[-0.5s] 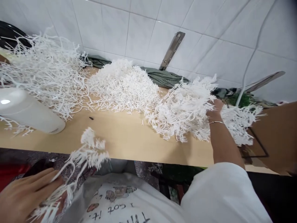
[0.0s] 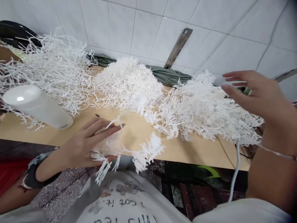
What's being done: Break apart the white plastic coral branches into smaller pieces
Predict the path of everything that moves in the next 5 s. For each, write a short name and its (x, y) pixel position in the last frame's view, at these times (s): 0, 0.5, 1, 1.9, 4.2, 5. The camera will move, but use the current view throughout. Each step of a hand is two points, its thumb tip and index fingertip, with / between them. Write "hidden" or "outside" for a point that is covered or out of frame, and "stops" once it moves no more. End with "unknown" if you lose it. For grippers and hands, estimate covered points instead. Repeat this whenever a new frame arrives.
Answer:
white plastic coral branch: (128, 141) (199, 97) (176, 101) (144, 90) (163, 86) (145, 86)
right hand: (221, 88)/(222, 77) (178, 84)/(167, 74) (180, 84)/(181, 80) (181, 72)/(166, 91) (162, 97)/(151, 108) (158, 82)/(171, 98)

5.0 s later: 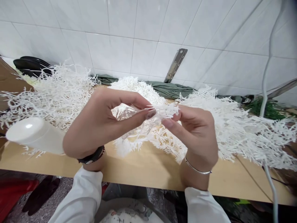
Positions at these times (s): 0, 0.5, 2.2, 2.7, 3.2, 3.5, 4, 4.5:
white plastic coral branch: (146, 124) (153, 136) hidden (123, 135) (135, 137) (140, 124) (141, 126) (121, 187)
left hand: (154, 115)/(153, 117) (164, 114)/(157, 117) unknown
right hand: (160, 119)/(176, 134) (169, 123)/(165, 129) unknown

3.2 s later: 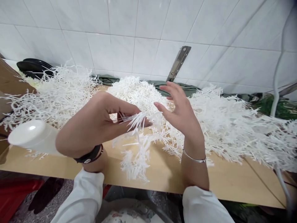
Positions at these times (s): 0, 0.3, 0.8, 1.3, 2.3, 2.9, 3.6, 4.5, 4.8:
white plastic coral branch: (138, 142) (143, 128) (144, 131) (123, 195) (124, 180) (125, 176) (128, 166) (124, 168) (124, 168)
left hand: (145, 123)/(132, 129) (149, 113)/(132, 125) (147, 112)/(135, 126) (139, 146)/(127, 148) (131, 165)/(131, 145) (129, 157)/(131, 142) (133, 158)/(137, 148) (134, 157)/(134, 157) (133, 157)/(134, 156)
right hand: (155, 103)/(158, 88) (165, 105)/(163, 108) (167, 113)/(165, 117) (149, 151)/(166, 166) (135, 150)/(143, 162) (132, 159)/(136, 160) (139, 150)/(149, 157) (142, 161)/(151, 164) (143, 158)/(151, 162)

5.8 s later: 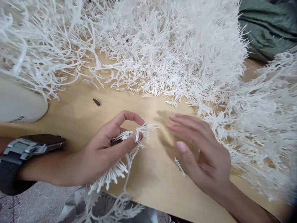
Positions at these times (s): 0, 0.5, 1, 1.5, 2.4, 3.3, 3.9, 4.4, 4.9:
white plastic coral branch: (123, 167) (122, 174) (130, 167) (130, 164) (129, 157) (129, 149) (129, 150) (127, 153) (126, 149)
left hand: (143, 136)/(140, 126) (147, 145)/(149, 136) (145, 147)/(150, 134) (145, 133)/(145, 128) (147, 130)/(147, 124) (141, 125)/(142, 121) (144, 124)/(143, 119) (141, 114)/(136, 107) (144, 126)/(144, 117)
right hand: (174, 142)/(166, 129) (135, 161)/(143, 156) (168, 145)/(177, 172) (200, 116)/(198, 148) (159, 148)/(155, 132) (212, 113)/(204, 129) unknown

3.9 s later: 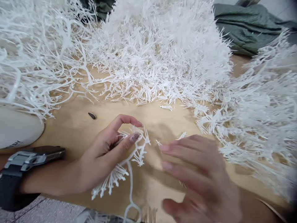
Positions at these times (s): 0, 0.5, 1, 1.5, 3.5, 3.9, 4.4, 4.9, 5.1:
white plastic coral branch: (128, 164) (125, 167) (124, 164) (137, 170) (129, 201) (130, 188) (123, 191) (114, 208) (110, 218)
left hand: (139, 134)/(139, 128) (134, 125)/(130, 118) (138, 138)/(140, 127) (137, 146)/(145, 142) (119, 134)/(139, 121) (108, 114)/(129, 122) (116, 91)/(128, 99) (132, 151)/(149, 128) (146, 195)/(145, 174)

